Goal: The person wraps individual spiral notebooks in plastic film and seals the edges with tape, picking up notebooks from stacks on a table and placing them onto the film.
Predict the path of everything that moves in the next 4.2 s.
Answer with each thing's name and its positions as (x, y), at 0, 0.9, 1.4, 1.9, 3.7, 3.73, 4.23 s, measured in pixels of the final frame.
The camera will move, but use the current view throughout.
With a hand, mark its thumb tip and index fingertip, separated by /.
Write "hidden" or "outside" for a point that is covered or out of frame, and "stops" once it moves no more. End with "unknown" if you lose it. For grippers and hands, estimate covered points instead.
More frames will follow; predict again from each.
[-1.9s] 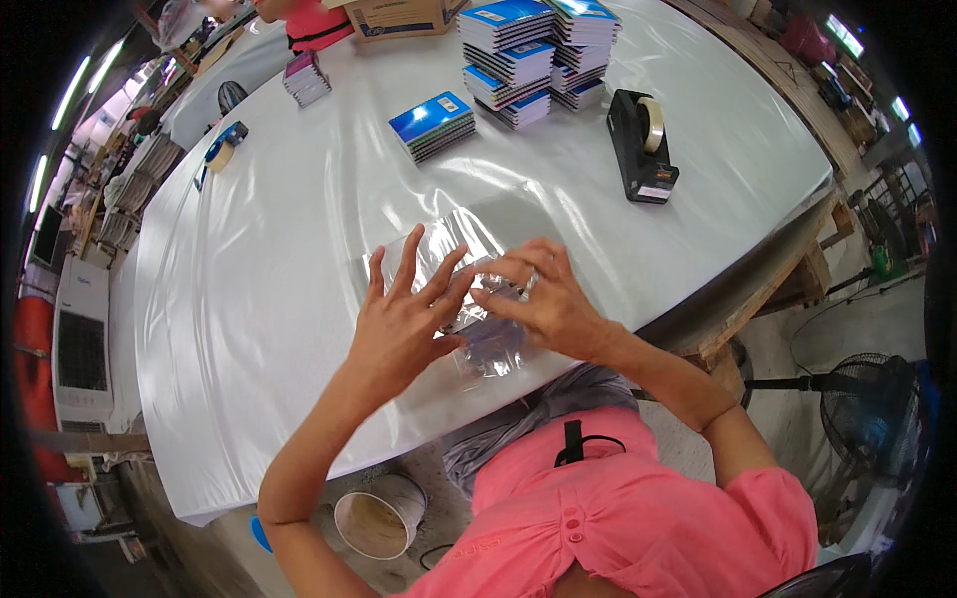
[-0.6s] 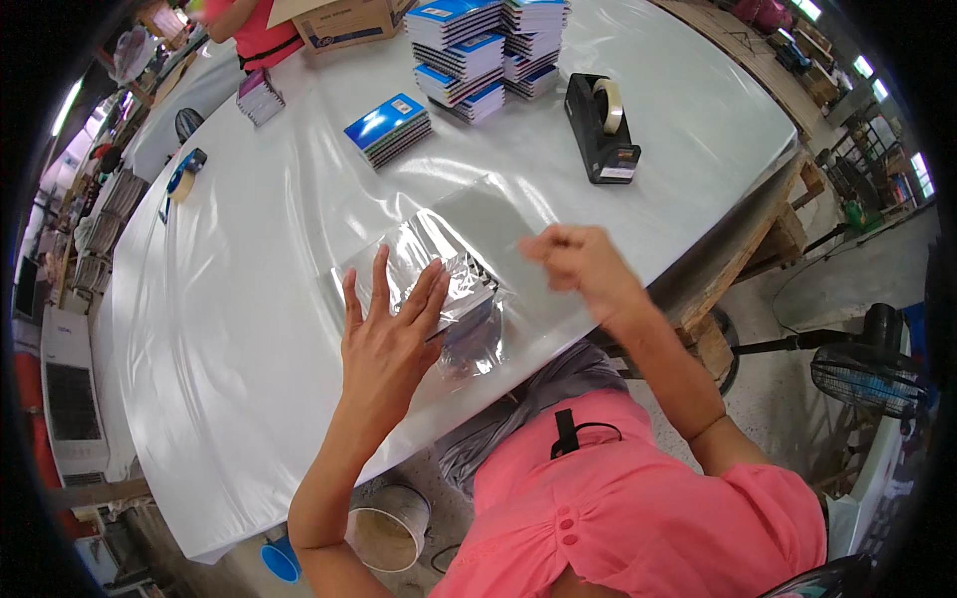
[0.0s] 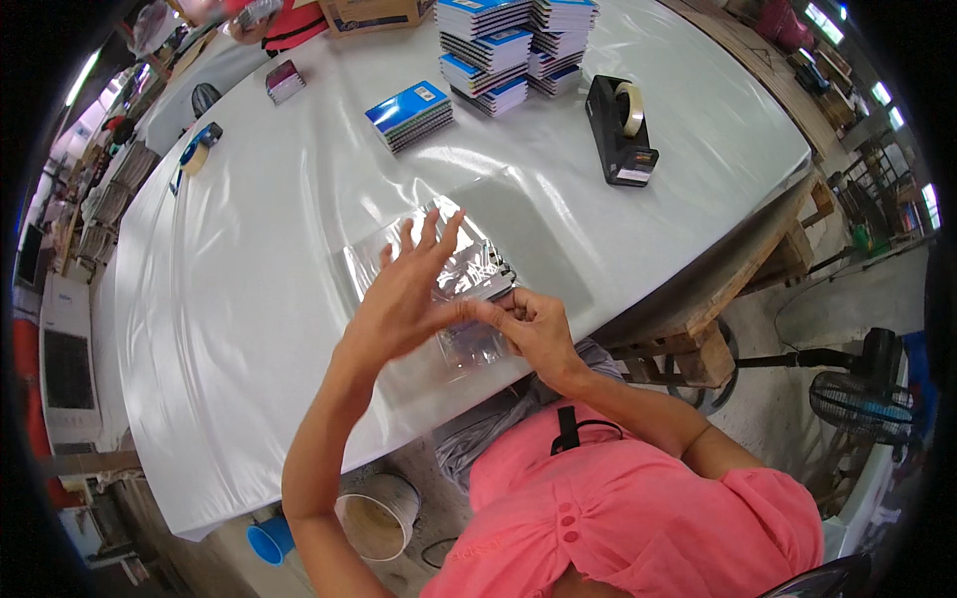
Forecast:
left hand: (473, 286)/(455, 225) (299, 313)/(281, 294) (412, 270)/(372, 218) (372, 279)/(342, 235) (452, 341)/(460, 298) (452, 341)/(460, 298) (462, 323)/(459, 291)
right hand: (482, 308)/(486, 319) (496, 319)/(462, 248) (523, 289)/(518, 271) (483, 329)/(479, 311) (528, 292)/(516, 265) (522, 301)/(508, 271) (492, 304)/(485, 288)

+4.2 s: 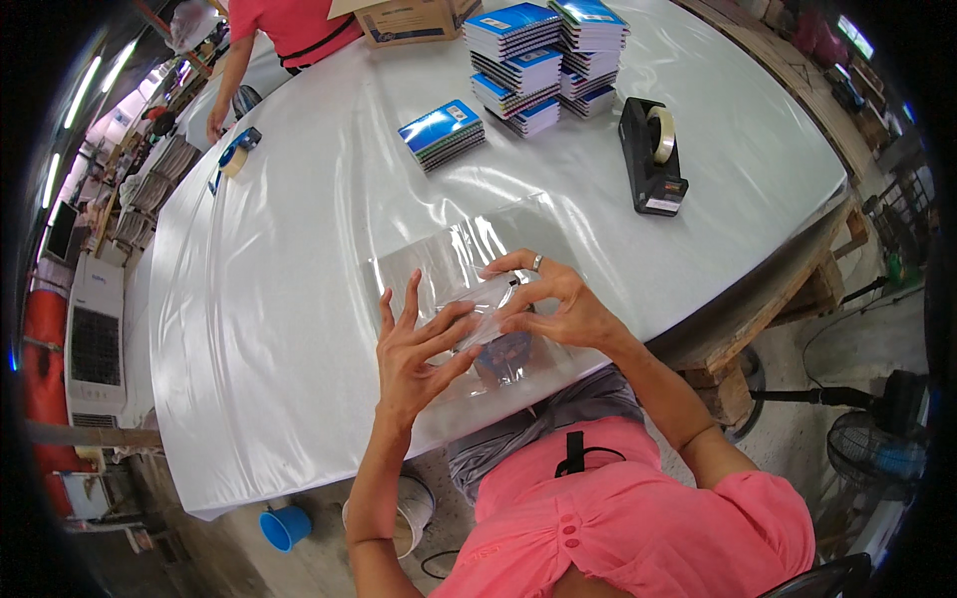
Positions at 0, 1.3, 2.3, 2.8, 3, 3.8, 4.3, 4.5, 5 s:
film-wrapped purple notebook bundle: (495, 326) (492, 325) (500, 326) (501, 331) (502, 325) (499, 321) (498, 302) (498, 301) (324, 200)
left hand: (477, 349)/(477, 318) (475, 336)/(484, 289) (467, 356)/(485, 296) (463, 354)/(481, 297) (469, 355)/(488, 296) (479, 347)/(480, 284) (508, 347)/(489, 259) (497, 346)/(479, 256) (322, 238)/(336, 190)
right hand: (506, 334)/(500, 318) (496, 312)/(476, 291) (666, 168)/(675, 175) (684, 223)/(691, 223) (603, 252)/(601, 256) (504, 341)/(507, 348) (502, 329)/(524, 333) (504, 335)/(527, 339) (518, 360)/(531, 350)

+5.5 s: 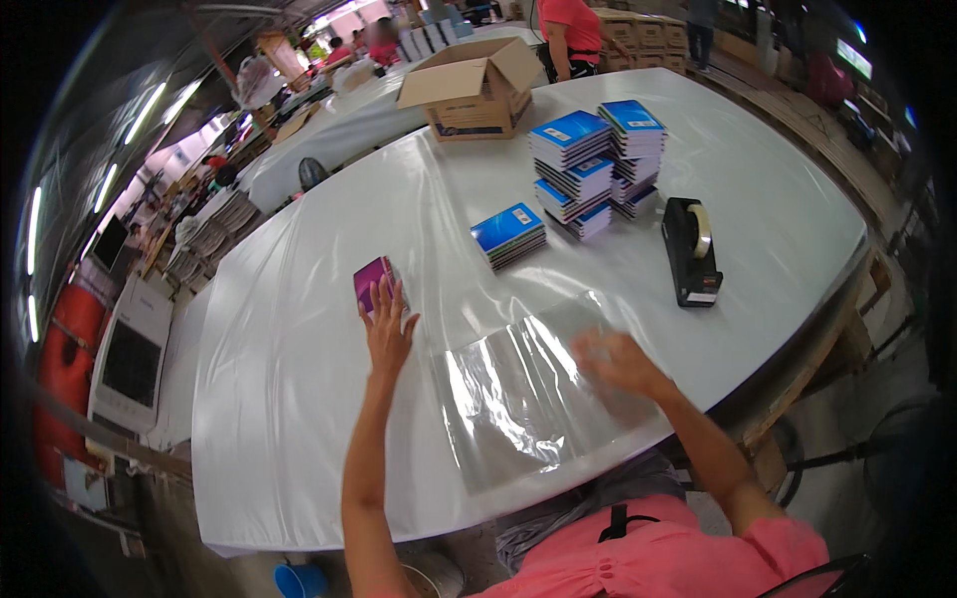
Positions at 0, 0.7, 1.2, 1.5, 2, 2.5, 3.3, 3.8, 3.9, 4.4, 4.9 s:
small stack of blue spiral notebooks: (508, 235) (507, 236) (503, 241) (497, 240) (516, 346) (542, 403) (542, 409) (529, 377) stops
left hand: (420, 319)/(406, 283) (492, 364)/(473, 331) (488, 363)/(473, 330) (486, 363)/(471, 330) (497, 388)/(445, 324) (557, 435)/(479, 353) (535, 438)/(500, 390) (511, 372)/(503, 361) (509, 372)/(497, 358) (514, 379)/(498, 363) (427, 383)/(406, 362)
right hand: (578, 362)/(577, 347) (513, 225)/(533, 224) (510, 234)/(526, 233) (502, 234)/(518, 229) (530, 345)/(503, 296) (558, 440)/(550, 360) (561, 435)/(551, 374) (527, 376)/(539, 367) (530, 373)/(549, 358) (551, 382)/(565, 385) (645, 346)/(650, 339)

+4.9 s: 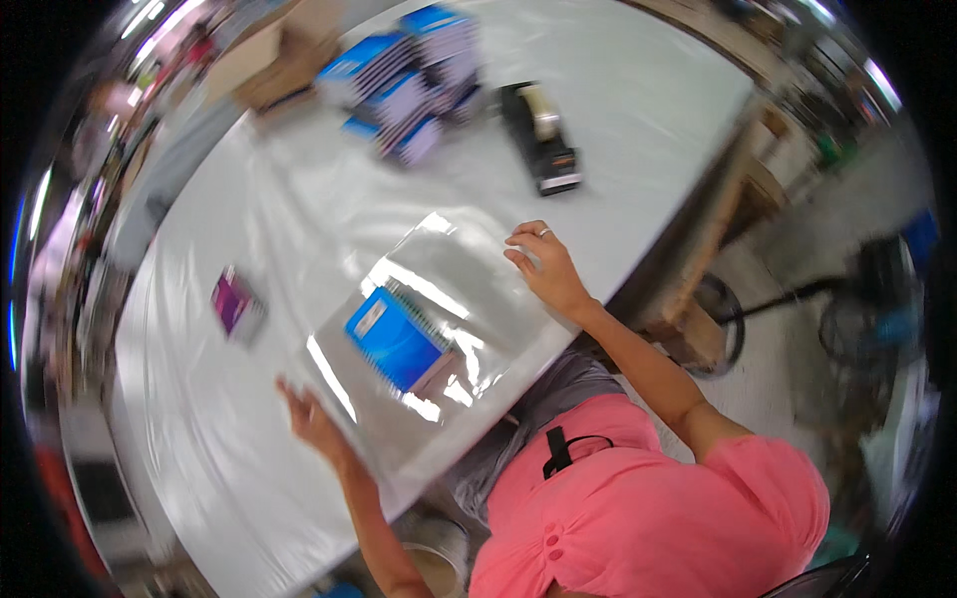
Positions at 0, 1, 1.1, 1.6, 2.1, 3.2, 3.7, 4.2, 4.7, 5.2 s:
clear plastic film sheet: (426, 336) (426, 336) (426, 336) (426, 336) (426, 336) (426, 336) (409, 345) (418, 357) (402, 370) (410, 360)
right hand: (502, 258)/(505, 248) (552, 240)/(556, 223) (552, 239)/(556, 222) (547, 238)/(551, 222) (542, 239)/(549, 223) (466, 288)/(492, 267) (476, 310)/(492, 289) (508, 306)/(517, 298) (428, 366)/(428, 351) (420, 327)/(415, 318)

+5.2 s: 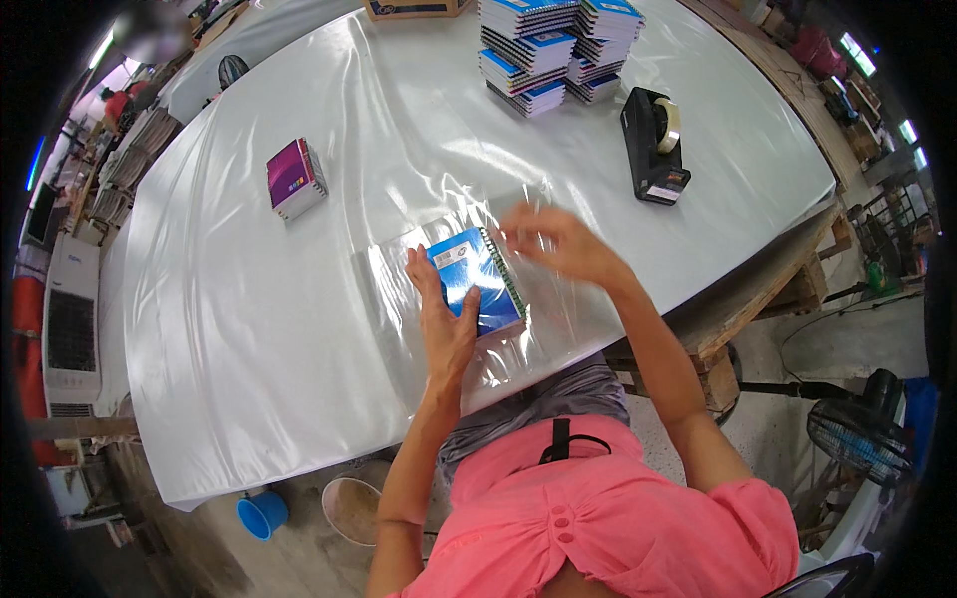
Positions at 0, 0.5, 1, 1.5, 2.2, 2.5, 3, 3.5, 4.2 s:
left hand: (477, 290)/(417, 248) (477, 294)/(414, 249) (474, 293)/(401, 258) (457, 280)/(417, 253) (462, 286)/(421, 254) (461, 285)/(422, 252) (441, 321)/(397, 280) (436, 366)/(426, 328) (482, 384)/(472, 332)
right hand: (506, 263)/(501, 253) (427, 172)/(430, 174) (487, 305)/(479, 292) (492, 320)/(480, 304) (492, 363)/(477, 346) (494, 363)/(481, 347) (488, 304)/(488, 295) (495, 301)/(494, 299) (455, 307)/(467, 302)

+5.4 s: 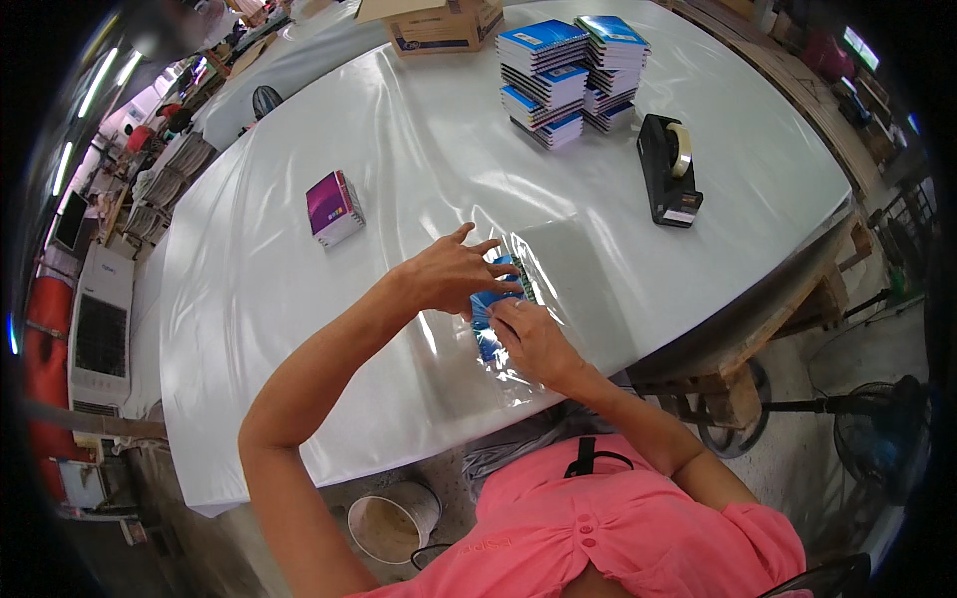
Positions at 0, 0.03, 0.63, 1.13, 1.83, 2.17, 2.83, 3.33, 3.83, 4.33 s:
clear plastic film sheet: (499, 311) (500, 311) (501, 312) (508, 321) (510, 319) (510, 321) (507, 318) (510, 318) (507, 318) (513, 326)
left hand: (463, 320)/(521, 284) (462, 320)/(518, 288) (467, 296)/(507, 295) (491, 297)/(520, 276) (496, 297)/(526, 277) (491, 291)/(519, 268) (488, 291)/(522, 211) (489, 292)/(526, 204) (491, 296)/(512, 203) (497, 288)/(513, 200)
right hand: (494, 321)/(499, 320) (495, 322)/(499, 321) (502, 332)/(500, 325) (526, 323)/(508, 321) (544, 319)/(520, 318) (532, 321)/(507, 320) (560, 318)/(541, 311) (687, 183)/(691, 190) (688, 223)/(694, 227) (501, 304)/(515, 295)

